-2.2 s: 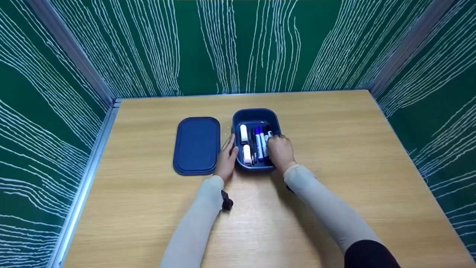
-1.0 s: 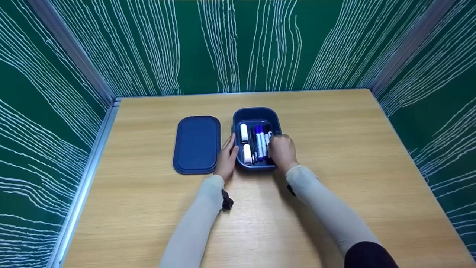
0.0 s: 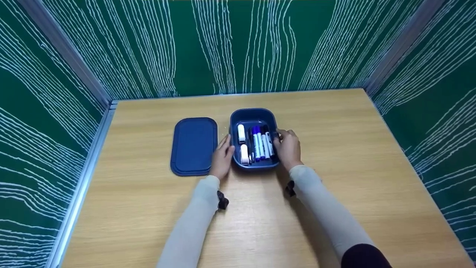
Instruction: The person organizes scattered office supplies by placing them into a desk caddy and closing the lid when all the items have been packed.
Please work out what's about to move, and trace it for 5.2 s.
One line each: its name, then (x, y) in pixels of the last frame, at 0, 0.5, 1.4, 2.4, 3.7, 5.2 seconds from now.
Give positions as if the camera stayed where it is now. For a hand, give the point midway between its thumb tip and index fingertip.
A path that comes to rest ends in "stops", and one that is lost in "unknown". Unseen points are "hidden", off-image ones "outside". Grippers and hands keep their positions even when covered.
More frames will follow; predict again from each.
blue plastic lid: (194, 146) (194, 146) (194, 146) (195, 146) (200, 128) (195, 136)
left hand: (238, 138) (196, 159) (196, 163) (196, 164) (196, 154) (184, 155)
right hand: (285, 132) (285, 132) (234, 113) (222, 120) (210, 115) (222, 107)

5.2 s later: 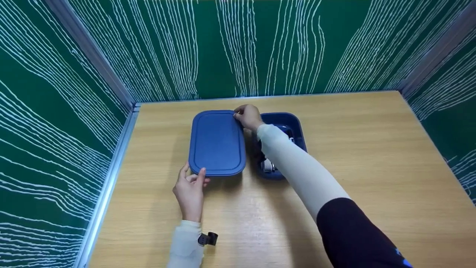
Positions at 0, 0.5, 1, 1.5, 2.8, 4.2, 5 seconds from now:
blue plastic lid: (217, 142) (239, 140) (267, 142) (278, 141) (280, 142) (280, 144) (276, 141)
left hand: (206, 163) (230, 160) (259, 158) (270, 161) (274, 162) (273, 163) (266, 132)
right hand: (244, 113) (264, 112) (290, 115) (300, 113) (302, 115) (302, 115) (299, 121)

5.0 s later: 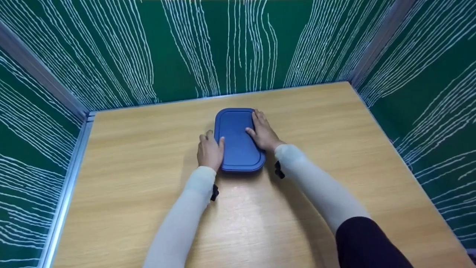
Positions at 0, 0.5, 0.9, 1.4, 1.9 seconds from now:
left hand: (228, 130) (236, 120) (233, 122) (237, 137) unknown
right hand: (259, 117) (253, 119) (256, 118) (260, 130) unknown

